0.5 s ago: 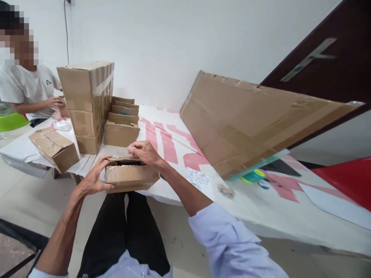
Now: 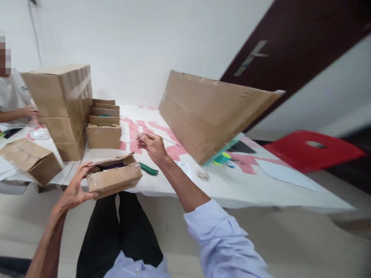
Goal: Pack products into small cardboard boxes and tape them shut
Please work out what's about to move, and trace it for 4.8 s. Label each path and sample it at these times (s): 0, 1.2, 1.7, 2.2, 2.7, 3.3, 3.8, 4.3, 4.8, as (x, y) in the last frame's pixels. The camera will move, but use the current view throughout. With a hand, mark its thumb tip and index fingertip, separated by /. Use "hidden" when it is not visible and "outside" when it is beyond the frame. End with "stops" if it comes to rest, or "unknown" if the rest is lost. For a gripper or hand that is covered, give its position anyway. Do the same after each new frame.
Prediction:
small cardboard box: (114, 176) (109, 167) (110, 168) (112, 167) (112, 168) (115, 173) (115, 173) (114, 176) (118, 176)
left hand: (97, 190)/(95, 167) (93, 176)/(90, 156) (94, 176)/(91, 158) (97, 178)/(92, 158) (98, 178)/(92, 158) (99, 186)/(93, 159) (102, 188)/(93, 158) (99, 191)/(95, 158) (105, 195)/(96, 160)
right hand: (138, 133)/(137, 138) (221, 163)/(214, 163) (205, 168)/(201, 170) (201, 167)/(200, 163) (198, 166)/(199, 163) (199, 171)/(204, 169) (130, 172)/(127, 161) (129, 185)/(131, 189) (123, 177)/(122, 172)

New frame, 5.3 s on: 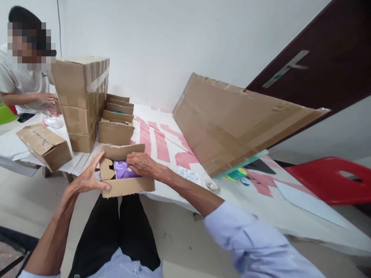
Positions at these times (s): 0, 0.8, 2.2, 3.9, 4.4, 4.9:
small cardboard box: (127, 171) (132, 168) (132, 168) (129, 165) (118, 154) (117, 141)
purple tissue pack: (125, 169) (127, 132) (138, 115) (125, 137) stops
left hand: (111, 187)/(106, 151) (123, 140)/(114, 127) (129, 124)/(124, 107) (98, 174)/(94, 166) (111, 168)/(107, 173) (117, 151)/(114, 157)
right hand: (130, 164)/(130, 168) (162, 117)/(136, 126) (148, 120)/(144, 112) (149, 156)/(141, 156) (139, 151)/(130, 153) (135, 145)/(129, 147)

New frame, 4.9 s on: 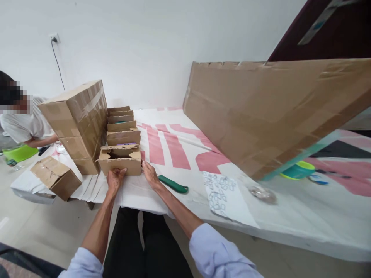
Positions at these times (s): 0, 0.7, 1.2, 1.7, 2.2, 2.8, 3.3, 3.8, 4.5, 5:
small cardboard box: (121, 161) (123, 149) (122, 151) (121, 157) stops
small cardboard box: (56, 178) (56, 178) (56, 178) (56, 178) (56, 178) (70, 180) (97, 186) (119, 194) (130, 201) (131, 202)
green utility knife: (173, 185) (170, 180) (171, 179) (171, 181) (171, 184) (172, 181) (172, 181) (182, 192) stops
left hand: (126, 169)/(124, 176) (126, 157)/(123, 164) (125, 161)/(124, 166) (122, 168)/(121, 167) (111, 191)/(112, 186) (76, 190)/(74, 182) (71, 183)/(67, 177) (99, 211)/(93, 182) (110, 223)/(105, 200) (113, 229)/(114, 196)
right hand: (142, 160)/(137, 163) (173, 186)/(172, 182) (176, 185)/(174, 181) (175, 186)/(175, 180) (176, 188)/(176, 183) (178, 186)/(179, 182) (179, 186)/(178, 181) (163, 183)/(160, 178) (152, 190)/(149, 178) (152, 189)/(148, 178)

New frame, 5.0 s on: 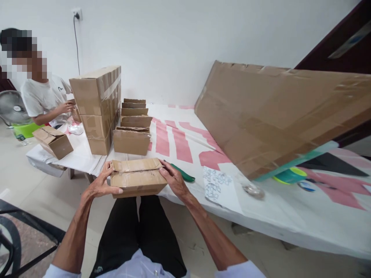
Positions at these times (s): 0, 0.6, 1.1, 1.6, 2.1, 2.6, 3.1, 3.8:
green utility knife: (183, 174) (177, 170) (174, 168) (157, 163) (140, 168) (137, 168) (178, 163) (178, 175)
left hand: (123, 192)/(124, 170) (123, 189)/(124, 171) (121, 187)/(119, 166) (124, 186)/(119, 164) (126, 187)/(121, 164) (124, 186)/(119, 164) (123, 188)/(120, 164) (123, 184)/(123, 168)
right hand: (159, 168)/(155, 160) (168, 163)/(164, 160) (178, 173)/(176, 169) (157, 163)/(152, 162) (140, 169)/(136, 169) (140, 168)/(144, 169) (175, 163)/(174, 163) (142, 172)/(140, 168)

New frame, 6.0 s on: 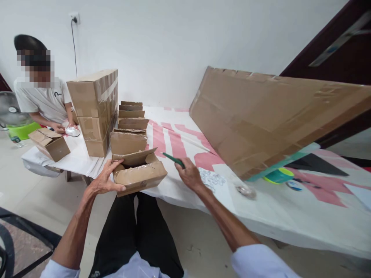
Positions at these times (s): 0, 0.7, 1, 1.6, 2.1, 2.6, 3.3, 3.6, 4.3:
small cardboard box: (139, 171) (139, 173) (140, 172) (144, 173) (138, 165) (143, 164) (144, 164) (144, 163) (141, 165)
green utility knife: (174, 160) (175, 170) (175, 177) stops
left hand: (127, 190)/(125, 161) (127, 193)/(118, 157) (131, 191)/(119, 156) (133, 194)/(122, 162) (135, 188)/(124, 159) (144, 187)/(133, 157) (146, 189)/(136, 156) (147, 188)/(136, 156) (135, 183)/(124, 154)
right hand: (177, 162)/(174, 161) (146, 174)/(150, 169) (158, 176)/(163, 178) (155, 184)/(151, 176) (135, 175)/(132, 178) (137, 169)/(137, 172) (139, 166)/(137, 168) (140, 166)/(137, 169) (218, 161)/(218, 166)

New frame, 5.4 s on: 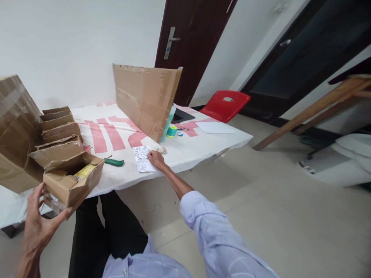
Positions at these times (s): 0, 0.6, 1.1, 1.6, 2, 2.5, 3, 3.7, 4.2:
left hand: (69, 204)/(45, 181) (70, 205)/(45, 182) (75, 211)/(50, 186) (84, 210)/(59, 183) (86, 209)/(61, 182) (87, 209)/(62, 181) (87, 209)/(64, 180) (87, 208)/(66, 180) (88, 209)/(67, 179)
right hand: (149, 156)/(148, 158) (149, 156)/(147, 158) (117, 157)/(115, 159) (66, 192)/(68, 194) (67, 192)/(67, 194) (66, 191)/(70, 194) (68, 189)/(69, 191) (71, 191)/(70, 192) (72, 189)/(73, 191)

